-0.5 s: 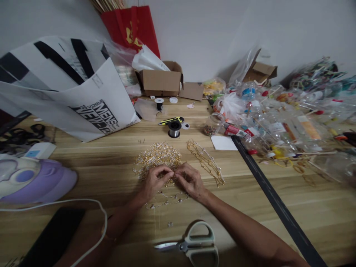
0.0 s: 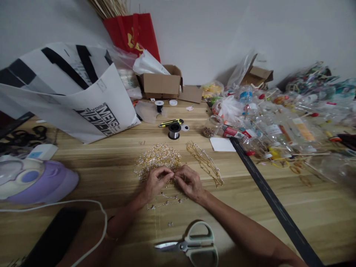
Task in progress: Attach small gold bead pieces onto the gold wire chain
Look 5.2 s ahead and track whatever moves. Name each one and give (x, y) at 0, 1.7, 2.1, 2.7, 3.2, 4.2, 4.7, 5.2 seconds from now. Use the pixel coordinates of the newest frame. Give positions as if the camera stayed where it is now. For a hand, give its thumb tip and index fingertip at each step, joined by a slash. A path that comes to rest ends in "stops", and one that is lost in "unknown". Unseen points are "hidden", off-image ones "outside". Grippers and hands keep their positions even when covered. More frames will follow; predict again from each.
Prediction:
thin gold beaded wire chain: (174, 178) (181, 177) (180, 178) (175, 172) (172, 171) (171, 175) (181, 177) (184, 181)
left hand: (173, 174)/(172, 177) (172, 175)/(171, 178) (172, 173)/(170, 177) (169, 165)/(168, 167) (168, 162)/(166, 164) (174, 168)/(171, 170) (180, 176)/(178, 179) (179, 183)/(179, 185)
right hand: (176, 177)/(175, 179) (186, 169)/(190, 170) (187, 174)/(188, 176) (179, 173)/(178, 173) (174, 175)/(175, 177) (172, 175)/(173, 177) (183, 176)/(183, 179) (196, 173)/(191, 173)

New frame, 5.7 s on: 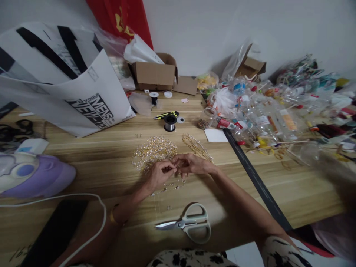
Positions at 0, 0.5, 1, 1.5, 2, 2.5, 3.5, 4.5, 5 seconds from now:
left hand: (176, 170)/(177, 172) (176, 171)/(176, 173) (175, 171)/(176, 173) (177, 172)/(178, 175) (178, 173)/(179, 176) (182, 181)/(180, 182) (178, 178)/(176, 180) stops
right hand: (178, 173)/(171, 167) (176, 172)/(175, 170) (178, 172)/(178, 174) (181, 173)/(181, 175) (182, 173)/(183, 174) (186, 167)/(187, 168) stops

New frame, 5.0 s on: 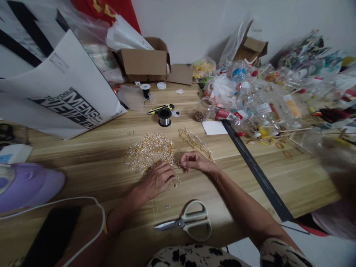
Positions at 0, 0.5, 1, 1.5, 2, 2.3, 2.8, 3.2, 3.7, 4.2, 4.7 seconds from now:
small gold bead piece: hidden hidden hidden hidden hidden hidden hidden hidden (173, 154) (179, 162) (176, 161)
left hand: (176, 177)/(174, 179) (176, 177)/(174, 179) (176, 176)/(174, 179) (172, 170)/(172, 173) (172, 164)/(174, 165) (174, 166)/(176, 167) (167, 159)/(170, 162) (171, 159)/(172, 161) (173, 158)/(175, 158) (179, 162)/(178, 165) (176, 161)/(175, 166)
right hand: (182, 166)/(184, 166) (182, 165)/(184, 167) (182, 166)/(184, 167) (182, 166)/(183, 166) (183, 159)/(184, 162) (184, 157)/(186, 161) (184, 158)/(185, 161) (184, 158)/(185, 160) (184, 157)/(185, 159) (181, 162)/(182, 164) (179, 164)/(180, 165)

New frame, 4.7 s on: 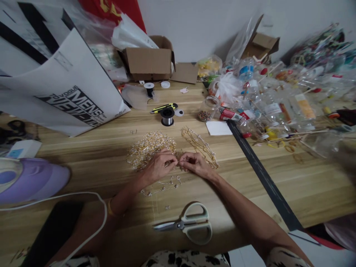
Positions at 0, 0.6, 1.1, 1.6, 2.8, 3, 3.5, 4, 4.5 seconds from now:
left hand: (177, 161)/(176, 167) (168, 156)/(169, 157) (167, 160)/(168, 159) (167, 159)/(167, 161) (176, 160)/(174, 164) (175, 160)/(173, 164) (172, 162)/(172, 164) (172, 161)/(172, 163) (172, 158)/(173, 160)

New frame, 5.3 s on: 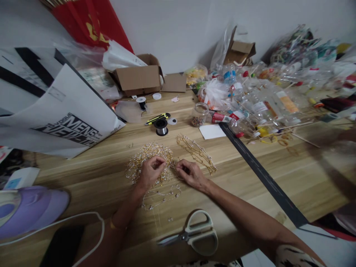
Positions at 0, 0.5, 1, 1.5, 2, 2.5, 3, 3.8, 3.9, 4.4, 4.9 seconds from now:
small gold bead piece: (166, 163) (174, 168) stops
left hand: (166, 163)/(165, 164) (173, 169)/(173, 168) (173, 169)/(175, 168) (174, 169)/(175, 168) (173, 169)/(175, 168) (174, 171)/(175, 167) (175, 171)/(175, 168) (173, 169)/(174, 171) stops

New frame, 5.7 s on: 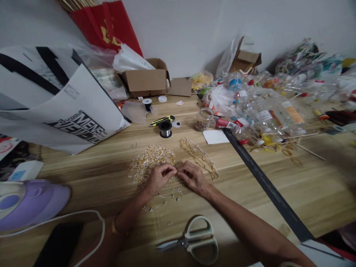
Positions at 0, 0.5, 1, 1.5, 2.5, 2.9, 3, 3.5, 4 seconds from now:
thin gold beaded wire chain: (177, 174) (184, 168) (185, 169) (185, 169) (185, 169) (185, 169) (184, 170) (178, 173) (176, 175)
small gold bead piece: hidden hidden hidden hidden (176, 159) (170, 159) (169, 162) (170, 167) (172, 171)
left hand: (176, 171)/(176, 174) (173, 167)/(176, 167) (178, 164)/(178, 165) (178, 164)/(177, 166) (175, 160)/(176, 162) (171, 161)/(169, 160) (170, 164)/(168, 162) (170, 171)/(170, 166) (171, 175)/(173, 172)
right hand: (178, 173)/(178, 175) (186, 163)/(185, 165) (187, 163)/(186, 166) (186, 163)/(186, 166) (186, 163)/(186, 165) (186, 164)/(185, 166) (185, 165)/(185, 168) (181, 171)/(182, 174) (180, 175)/(179, 178)

